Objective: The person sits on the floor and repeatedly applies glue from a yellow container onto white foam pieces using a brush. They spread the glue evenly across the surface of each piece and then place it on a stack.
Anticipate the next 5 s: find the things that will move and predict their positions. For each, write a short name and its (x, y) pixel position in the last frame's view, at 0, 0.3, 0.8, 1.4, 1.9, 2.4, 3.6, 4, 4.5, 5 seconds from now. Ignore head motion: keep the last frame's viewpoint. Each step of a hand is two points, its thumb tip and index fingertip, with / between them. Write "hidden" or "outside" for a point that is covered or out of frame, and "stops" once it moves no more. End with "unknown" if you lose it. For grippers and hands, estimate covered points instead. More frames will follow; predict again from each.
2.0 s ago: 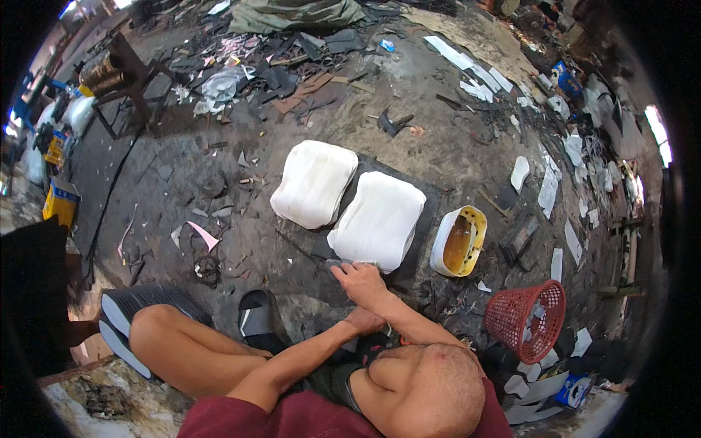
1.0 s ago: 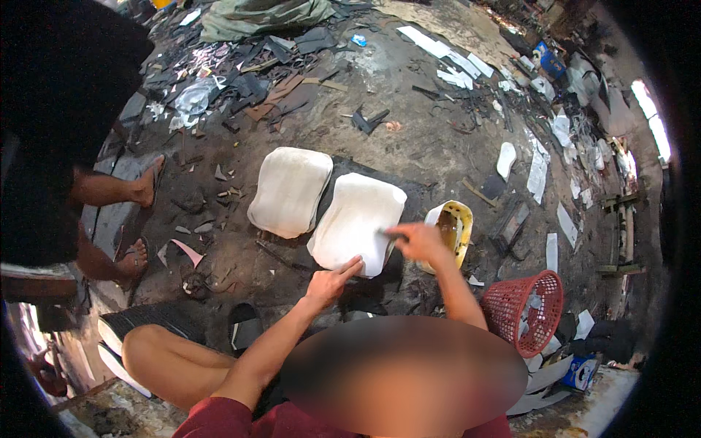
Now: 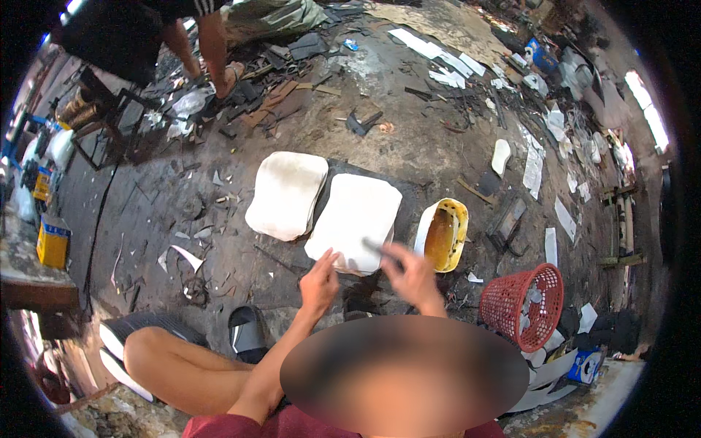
dark flat glue spreader: (378, 250) (351, 226) (351, 231) (407, 211) (423, 218) (445, 222) (493, 193) (379, 197) (302, 266) (322, 248)
white foam sheet: (354, 221) (354, 221) (354, 221) (354, 221) (354, 221) (287, 190) stops
left hand: (333, 268)/(335, 252) (352, 292)/(357, 258) (324, 275)/(316, 261) (340, 276)/(333, 266) (357, 250)/(339, 244) (277, 222)/(267, 221) (342, 280)/(352, 262) (342, 280)/(352, 263) (342, 283)/(352, 264) (363, 299)/(370, 285)
right hand: (384, 261)/(383, 247) (359, 228)/(356, 223) (360, 242)/(352, 231) (399, 222)/(406, 207) (421, 222)/(428, 210) (442, 230)/(451, 218) (498, 211)/(504, 196) (381, 200)/(387, 189) (318, 251)/(299, 245) (335, 254)/(323, 245)

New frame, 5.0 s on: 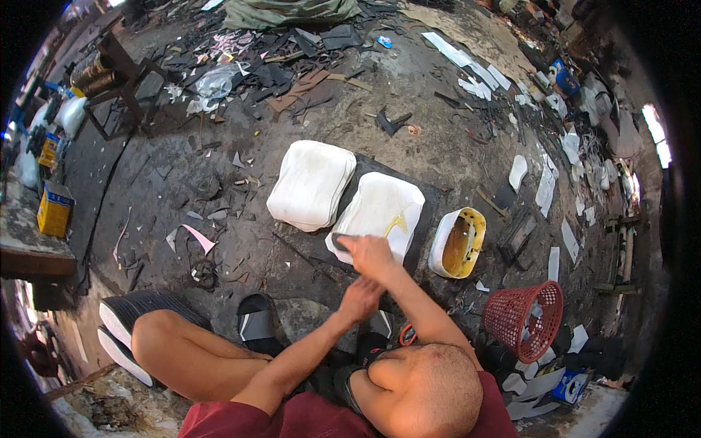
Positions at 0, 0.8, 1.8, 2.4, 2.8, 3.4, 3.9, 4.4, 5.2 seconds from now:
dark flat glue spreader: (342, 242) (383, 193) (396, 205) (402, 257) (462, 234) (404, 195) (323, 258) (335, 245) (381, 196)
white foam sheet: (377, 219) (377, 219) (377, 219) (377, 222) (352, 179) (311, 184) stops
left hand: (376, 297)/(384, 283) (370, 281)/(384, 268) (348, 265)/(348, 248) (345, 250)/(333, 240) (332, 193)/(313, 180) (362, 276)/(373, 258) (357, 280)/(371, 263) (376, 297)/(386, 283) (362, 282)/(376, 268)
right hand: (354, 250)/(343, 239) (399, 196)/(385, 191) (400, 213)/(396, 201) (407, 271)/(408, 253) (455, 236)/(463, 220) (404, 198)/(412, 190) (342, 247)/(327, 244) (345, 250)/(335, 242) (396, 200)/(381, 199)

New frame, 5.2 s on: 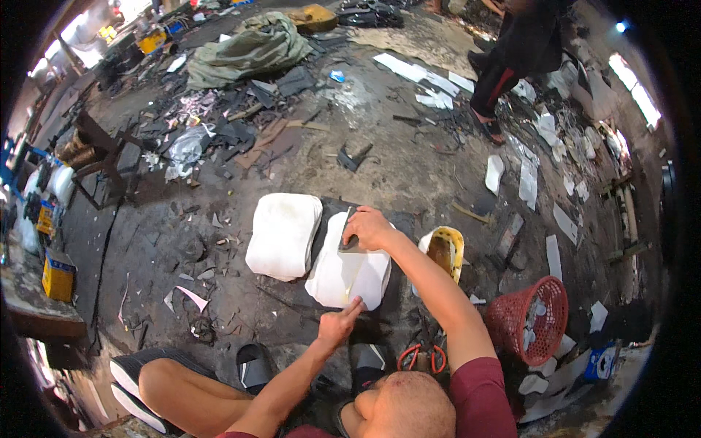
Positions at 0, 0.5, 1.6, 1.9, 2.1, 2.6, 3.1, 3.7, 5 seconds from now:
dark flat glue spreader: (352, 234) (381, 258) (367, 228) (345, 303) (367, 291) (422, 267) (346, 234) (343, 209) (357, 228)
white foam sheet: (349, 261) (349, 261) (349, 261) (349, 261) (350, 262) (284, 234) stops
left hand: (350, 319)/(361, 304) (351, 312)/(359, 299) (327, 306)/(317, 291) (319, 306)/(315, 296) (325, 295)/(320, 289) (268, 255)/(249, 252) (347, 314)/(356, 296) (343, 316)/(353, 301) (356, 315)/(364, 296)
right hand: (367, 235)/(352, 238) (387, 274)/(382, 259) (370, 238)/(363, 227) (355, 317)/(341, 309) (377, 307)/(374, 290) (417, 271)/(423, 253) (352, 246)/(345, 228) (347, 221)/(344, 208) (367, 238)/(355, 229)

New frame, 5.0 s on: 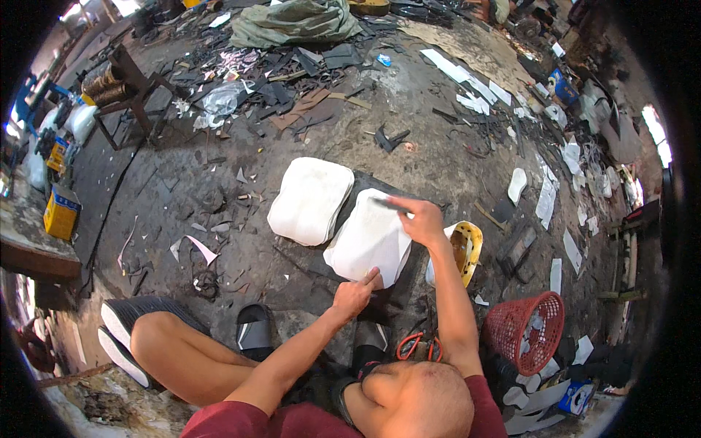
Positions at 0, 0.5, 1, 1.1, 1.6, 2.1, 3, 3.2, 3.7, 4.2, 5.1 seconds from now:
dark flat glue spreader: (389, 205) (400, 215) (405, 239) (409, 237) (391, 261) (401, 199) (453, 246) (451, 253) (462, 244) (480, 295) (391, 190)
white foam sheet: (369, 238) (369, 238) (369, 238) (369, 238) (369, 238) (369, 238) (380, 222) (328, 188) (310, 199) stops
left hand: (366, 292)/(378, 275) (364, 293)/(374, 279) (362, 288)/(376, 271) (362, 288)/(377, 270) (331, 272)/(327, 259) (338, 278)/(330, 262) (359, 231)/(341, 218) (304, 210)/(283, 202) (347, 267)/(353, 281) (358, 280)/(355, 281) (358, 286)/(368, 269)
right hand: (396, 216)/(386, 205) (409, 222)/(399, 218) (408, 249)/(410, 233) (410, 243)/(413, 229) (398, 271)/(395, 255) (399, 213)/(393, 201) (448, 251)/(455, 235) (447, 260)/(455, 243) (461, 253)/(470, 245) (487, 295)/(491, 281) (386, 199)/(393, 187)

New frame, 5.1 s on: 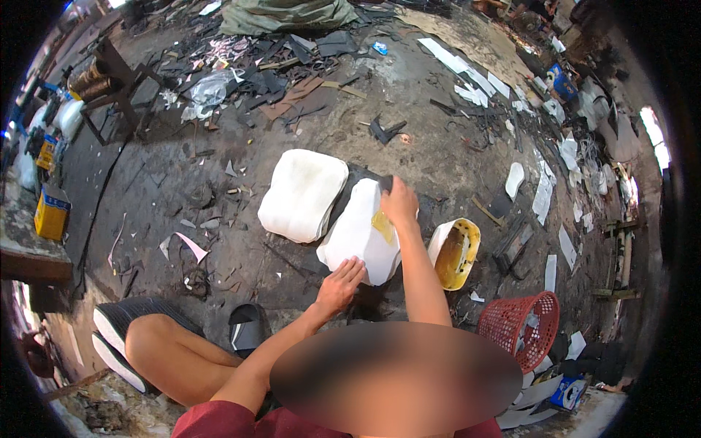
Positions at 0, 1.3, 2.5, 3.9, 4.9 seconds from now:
dark flat glue spreader: (387, 184) (387, 221) (405, 199) (465, 238) (401, 205)
white foam sheet: (361, 231) (361, 231) (361, 231) (331, 176) (303, 195)
left hand: (353, 284)/(363, 266) (370, 294)/(381, 279) (359, 287)/(372, 271) (297, 212)/(277, 205) (352, 287)/(364, 272)
right hand: (382, 193)/(389, 181) (387, 239)/(381, 222) (408, 212)/(408, 196) (459, 244)/(469, 230) (398, 209)/(406, 204)

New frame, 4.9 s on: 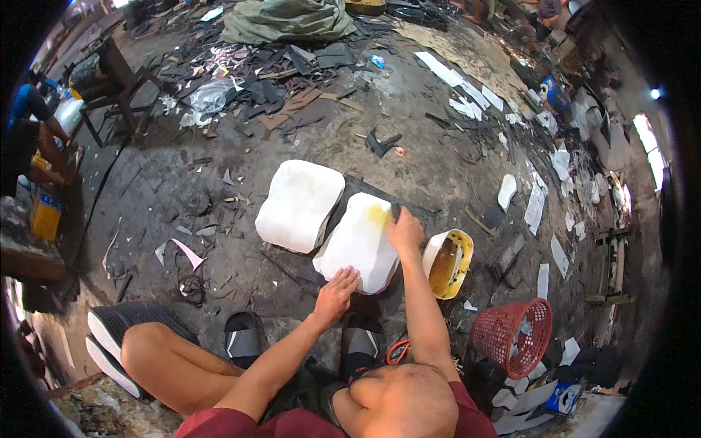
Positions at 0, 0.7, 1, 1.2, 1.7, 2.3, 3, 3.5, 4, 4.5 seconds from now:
dark flat glue spreader: (395, 212) (373, 204) (322, 264) (317, 274) (372, 201) (391, 242) (379, 290) (387, 202) (345, 291) (454, 250)
white foam sheet: (358, 242) (358, 242) (358, 242) (358, 242) (358, 242) (358, 242) (358, 242) (358, 242) (363, 239) (356, 201)
left hand: (347, 293)/(359, 277) (349, 290)/(361, 271) (370, 323)/(381, 305) (374, 319)/(384, 303) (355, 294)/(366, 283) (355, 293)/(367, 281) (316, 276)/(314, 263) (323, 279)/(318, 266) (314, 276)/(314, 265) (331, 214)/(310, 200)
right hand: (392, 216)/(400, 211) (371, 213)/(371, 203) (327, 278)/(318, 267) (332, 282)/(326, 268) (387, 210)/(373, 205) (393, 260)/(390, 244) (381, 299)/(382, 285) (385, 214)/(379, 203) (360, 300)/(348, 288) (449, 258)/(460, 240)

